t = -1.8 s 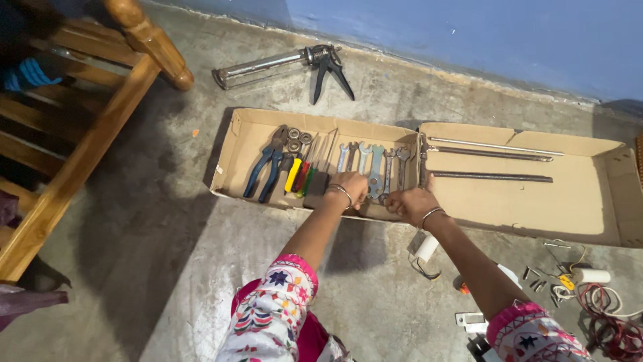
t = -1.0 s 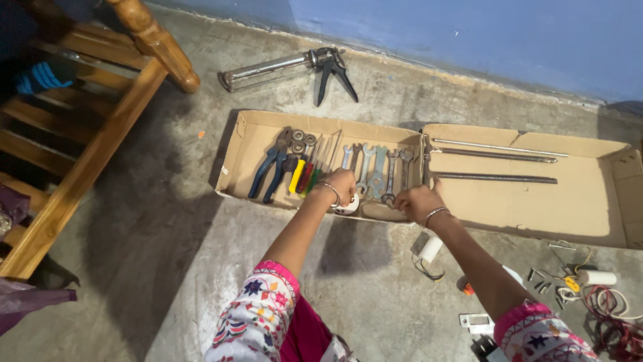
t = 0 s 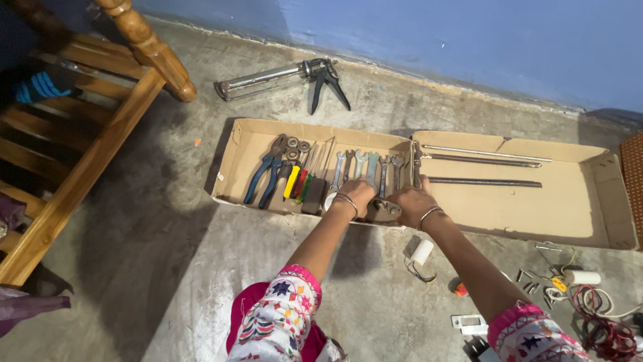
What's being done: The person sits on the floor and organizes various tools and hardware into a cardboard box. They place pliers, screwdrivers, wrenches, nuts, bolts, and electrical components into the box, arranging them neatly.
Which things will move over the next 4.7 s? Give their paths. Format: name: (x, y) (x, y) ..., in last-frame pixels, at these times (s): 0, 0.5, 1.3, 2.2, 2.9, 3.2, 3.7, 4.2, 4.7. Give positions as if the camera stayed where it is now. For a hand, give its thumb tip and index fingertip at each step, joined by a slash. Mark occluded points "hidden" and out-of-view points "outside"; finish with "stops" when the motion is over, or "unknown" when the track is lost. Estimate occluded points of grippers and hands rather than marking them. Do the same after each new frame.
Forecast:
white cylindrical capacitor with wires: (422, 251) (422, 251) (422, 251) (422, 251) (419, 246) (423, 255) (431, 272) hidden hidden
piece of white paper: (496, 283) (496, 283) (496, 283) (496, 283) (496, 283) (496, 283) (495, 296) (489, 286) (498, 284)
orange tester screwdriver: (460, 289) (460, 289) (460, 289) (460, 289) (460, 289) (460, 289) (460, 289) (472, 272) (453, 250)
brown oblong block: (383, 214) (380, 214) (380, 215) (371, 221) stops
left hand: (360, 209)/(364, 200) (360, 207)/(373, 201) (359, 206)/(370, 201) (393, 237)/(399, 235) (424, 268)/(422, 245) (424, 270)/(428, 256) (431, 286)/(442, 268) (467, 292)/(464, 281) (493, 282)/(483, 277)
right hand: (397, 224)/(388, 202) (396, 210)/(390, 210) (397, 203)/(390, 203) (448, 249)/(442, 237) (506, 301)/(497, 288) (494, 309)/(493, 291) (513, 288)/(510, 280) (486, 290)/(491, 288) (503, 312)/(501, 276)

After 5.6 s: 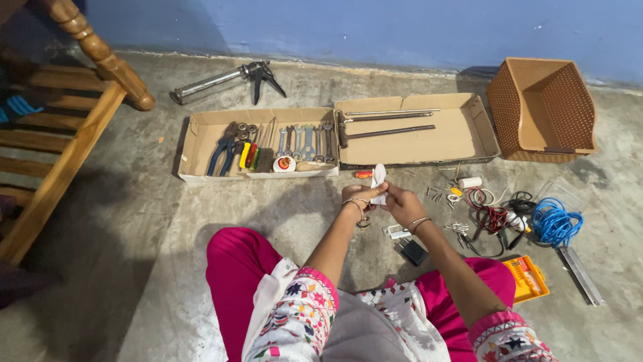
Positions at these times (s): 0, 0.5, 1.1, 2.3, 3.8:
piece of white paper: (379, 185) (381, 184) (380, 200) (322, 187) (307, 170)
left hand: (386, 185)/(376, 192) (380, 189)/(378, 187) (356, 168)/(368, 192) (322, 186)/(322, 188) (305, 177)/(304, 175)
right hand: (386, 202)/(382, 184) (394, 192)/(385, 181) (389, 198)/(384, 190) (328, 188)/(329, 186) (314, 174)/(317, 171)

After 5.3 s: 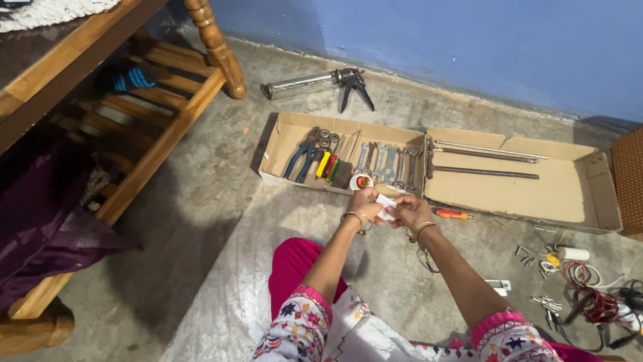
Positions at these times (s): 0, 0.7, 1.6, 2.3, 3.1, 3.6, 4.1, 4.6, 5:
small white bottle with orange-red cap: (362, 182) (362, 182) (362, 182) (362, 182) (368, 180) (363, 169) (364, 174) (367, 182) (368, 190)
piece of white paper: (386, 207) (381, 207) (382, 206) (385, 198) (398, 181) (383, 181) hidden hidden hidden
left hand: (380, 206)/(381, 199) (379, 211)/(380, 203) (382, 206)/(379, 207) (383, 205)/(382, 199) (366, 178)/(366, 169) (357, 173)/(361, 166) (362, 178)/(364, 172) (361, 185)/(361, 182) (363, 181)/(363, 181)
right hand: (387, 207)/(389, 206) (389, 210)/(386, 201) (384, 206)/(386, 203) (387, 199)/(390, 196) (401, 181)/(400, 177) (386, 180)/(386, 176) (370, 186)/(374, 183) (385, 179)/(384, 176) (400, 173)/(397, 173)

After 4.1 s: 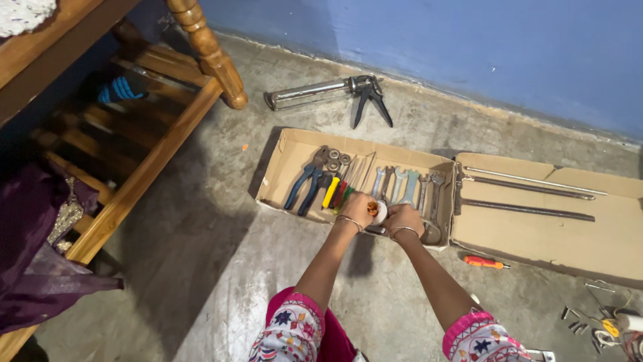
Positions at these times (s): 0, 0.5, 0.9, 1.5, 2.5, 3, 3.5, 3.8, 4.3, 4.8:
small white bottle with orange-red cap: (376, 210) (379, 218) (379, 226) (366, 222) stops
white cylindrical capacitor with wires: (474, 300) (474, 300) (474, 300) (474, 300) (435, 254) (417, 225) (418, 231) (415, 239) stops
left hand: (373, 211)/(375, 204) (372, 219)/(371, 214) (374, 212)/(374, 212) (394, 221)/(392, 210) (404, 250)/(405, 237) (402, 216)/(406, 215) (401, 210)/(403, 211) (421, 223)/(427, 217) (467, 288)/(475, 288) (489, 360)/(494, 356)
right hand: (382, 220)/(387, 216) (401, 212)/(399, 207) (419, 209)/(416, 208) (471, 300)/(457, 288) (433, 268)/(435, 245) (420, 233)/(417, 215) (415, 239)/(414, 220) (461, 236)/(460, 222) (516, 315)/(508, 302) outside

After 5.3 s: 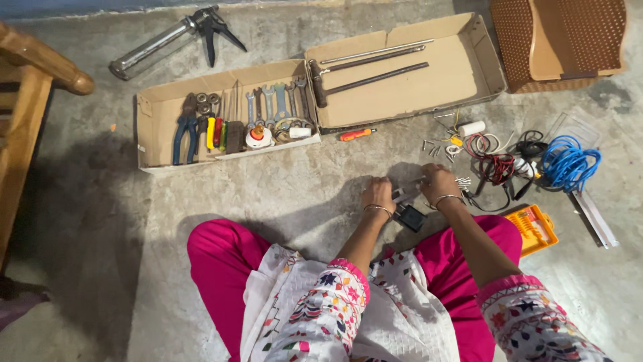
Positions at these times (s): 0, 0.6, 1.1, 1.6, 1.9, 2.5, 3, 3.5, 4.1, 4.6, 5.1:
white rectangular plastic frame: (404, 191) (369, 172) (323, 161) (281, 142) (258, 130) (270, 102) (259, 97) (249, 95) stops
left hand: (388, 200)/(387, 186) (349, 172)/(348, 165) (302, 163)/(299, 156) (255, 142)/(254, 138) (229, 129)/(230, 127) (246, 122)/(244, 117) (251, 135)/(251, 125) (253, 129)/(242, 117) (251, 125)/(245, 114) (260, 125)/(249, 121) (283, 135)/(281, 124)
right hand: (423, 184)/(425, 170) (394, 164)/(390, 163) (345, 151)/(343, 149) (301, 131)/(299, 130) (284, 114)/(281, 115) (285, 98)/(278, 99) (272, 106)/(273, 106) (262, 105)/(263, 104) (264, 101)/(266, 104) (276, 106)/(272, 98) (301, 128)/(297, 118)

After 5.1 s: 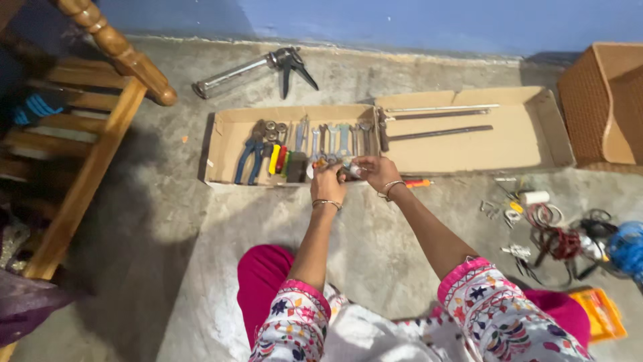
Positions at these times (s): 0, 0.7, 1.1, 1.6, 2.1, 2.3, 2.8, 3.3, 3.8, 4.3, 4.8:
black charger plug: (460, 278) (460, 278) (460, 278) (469, 277) (452, 261) (437, 244) (411, 232) (406, 224) (394, 218) (384, 208) (382, 211)
left hand: (341, 176)/(341, 166) (397, 213)/(400, 204) (427, 244)/(430, 232) (460, 291)/(467, 260) (447, 265)/(452, 251) (444, 260)/(436, 236) (413, 244)/(414, 229) (405, 230)/(412, 217) (402, 229)/(400, 214) (393, 213)/(383, 204) (386, 210)/(378, 199)
right hand: (358, 171)/(355, 161) (417, 211)/(413, 203) (439, 228)/(433, 220) (470, 254)/(464, 248) (460, 260)/(458, 249) (445, 251)/(444, 238) (422, 245)/(427, 222) (409, 235)/(415, 216) (407, 215)/(405, 210) (400, 217)/(399, 206) (398, 216)/(399, 206)

